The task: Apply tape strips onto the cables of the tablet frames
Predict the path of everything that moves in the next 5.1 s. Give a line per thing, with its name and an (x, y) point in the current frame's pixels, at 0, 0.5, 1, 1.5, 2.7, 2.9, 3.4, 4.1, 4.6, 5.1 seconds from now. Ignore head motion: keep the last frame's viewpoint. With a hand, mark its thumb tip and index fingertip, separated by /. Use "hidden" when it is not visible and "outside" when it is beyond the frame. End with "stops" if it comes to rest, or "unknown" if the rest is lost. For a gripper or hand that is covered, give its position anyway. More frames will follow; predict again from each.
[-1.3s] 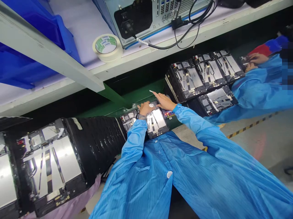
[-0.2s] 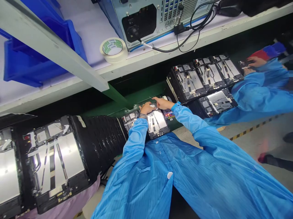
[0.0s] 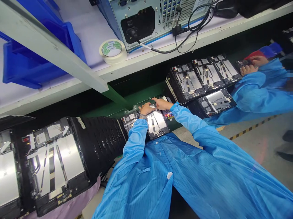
thin white-tipped stick tool: (152, 99) (150, 99) (160, 95) (158, 99) (159, 99) (146, 106) (140, 106) (145, 108) (146, 116) (146, 116)
left hand: (156, 109)/(152, 105) (156, 109)/(152, 106) (156, 108)/(152, 105) (156, 109)/(152, 105) (137, 120)/(136, 119) (139, 120)/(137, 119) (143, 115)/(140, 113) (143, 114)/(140, 113) (143, 115)/(139, 110) (143, 114)/(140, 109)
right hand: (157, 109)/(152, 99) (156, 110)/(151, 99) (159, 104)/(159, 96) (158, 107)/(157, 99) (157, 110)/(159, 99) (148, 116)/(146, 106) (146, 113)/(139, 105) (146, 115)/(144, 108) (146, 117)/(144, 115) (147, 113)/(144, 114)

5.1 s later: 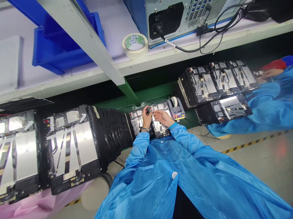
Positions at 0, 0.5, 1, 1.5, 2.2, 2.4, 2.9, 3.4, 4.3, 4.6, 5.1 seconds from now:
thin white-tipped stick tool: (155, 114) (155, 113) (155, 111) (157, 109) hidden hidden hidden hidden (179, 122) stops
left hand: (152, 112)/(149, 106) (152, 112)/(153, 110) (152, 112)/(153, 110) (153, 110)/(152, 108) (158, 128)/(151, 121) (155, 127)/(150, 119) (135, 131)/(129, 128) (141, 129)/(133, 125) (155, 115)/(153, 110) stops
right hand: (156, 111)/(154, 111) (157, 111)/(156, 111) (158, 114)/(153, 112) (161, 113)/(156, 109) (170, 124)/(171, 120) (169, 125)/(170, 120) (147, 133)/(148, 124) (143, 135)/(145, 124) (178, 119)/(180, 121) (181, 120)/(182, 123) (179, 121)/(183, 122)

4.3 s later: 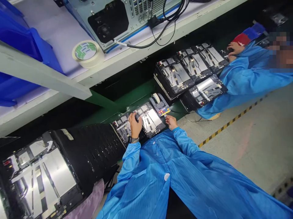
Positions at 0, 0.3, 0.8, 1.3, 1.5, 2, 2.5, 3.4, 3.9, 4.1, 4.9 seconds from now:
thin white-tipped stick tool: (166, 117) (169, 117) (168, 116) (164, 110) (160, 104) (145, 95) (146, 93) (142, 95) (146, 98) (144, 99) (140, 100)
left hand: (140, 117)/(136, 113) (139, 117)/(136, 113) (139, 117)/(136, 112) (152, 108)/(144, 104) (149, 107)/(142, 103) stops
right hand: (165, 114)/(167, 116) (167, 114)/(169, 116) (166, 116)/(170, 116) (162, 112)/(166, 108) (158, 108)/(160, 103) (150, 106)/(144, 95) (150, 105)/(146, 93) (150, 106)/(142, 94) (152, 104)/(144, 98) (152, 106)/(143, 101) (149, 108)/(140, 99)

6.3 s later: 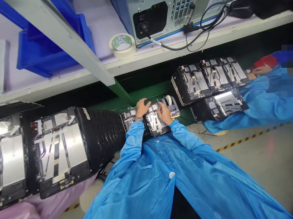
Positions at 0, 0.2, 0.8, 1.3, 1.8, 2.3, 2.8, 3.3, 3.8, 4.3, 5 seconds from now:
thin white-tipped stick tool: (158, 102) (150, 106) (147, 106) (143, 104) (144, 106) (150, 107) (149, 113) (149, 114) (149, 113) (149, 113) (151, 115)
left hand: (149, 103)/(147, 100) (139, 110)/(138, 107) (145, 114)/(143, 111) (146, 113)/(144, 112) (146, 113)/(143, 109) (147, 113)/(143, 108) (147, 112)/(143, 107) (147, 113)/(144, 107) (147, 113)/(144, 107) (148, 112)/(148, 110) (149, 112)/(148, 110)
right hand: (158, 109)/(159, 102) (152, 115)/(150, 107) (151, 113)/(146, 107) (149, 110)/(143, 105) (151, 111)/(143, 107) (150, 112)/(148, 107) (150, 115)/(149, 112) (150, 115)/(149, 112) (151, 113)/(149, 112) (151, 113)/(149, 112) (153, 116)/(150, 114)

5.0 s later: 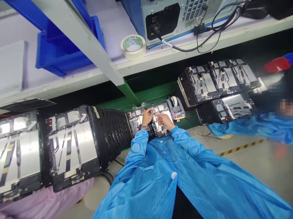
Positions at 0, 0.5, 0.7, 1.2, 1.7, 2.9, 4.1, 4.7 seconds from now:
right hand: (158, 116)/(155, 115) (159, 118)/(153, 114) (161, 114)/(156, 110) (162, 116)/(160, 114) (157, 112)/(155, 112) (157, 110)/(155, 110) stops

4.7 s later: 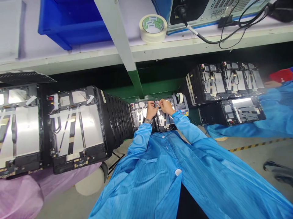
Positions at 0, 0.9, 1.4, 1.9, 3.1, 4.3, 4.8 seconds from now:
left hand: (158, 107)/(153, 103) (158, 107)/(153, 103) (158, 107)/(153, 103) (155, 104)/(153, 103) (156, 107)/(154, 103) (160, 101)/(159, 101) (157, 103)/(157, 101)

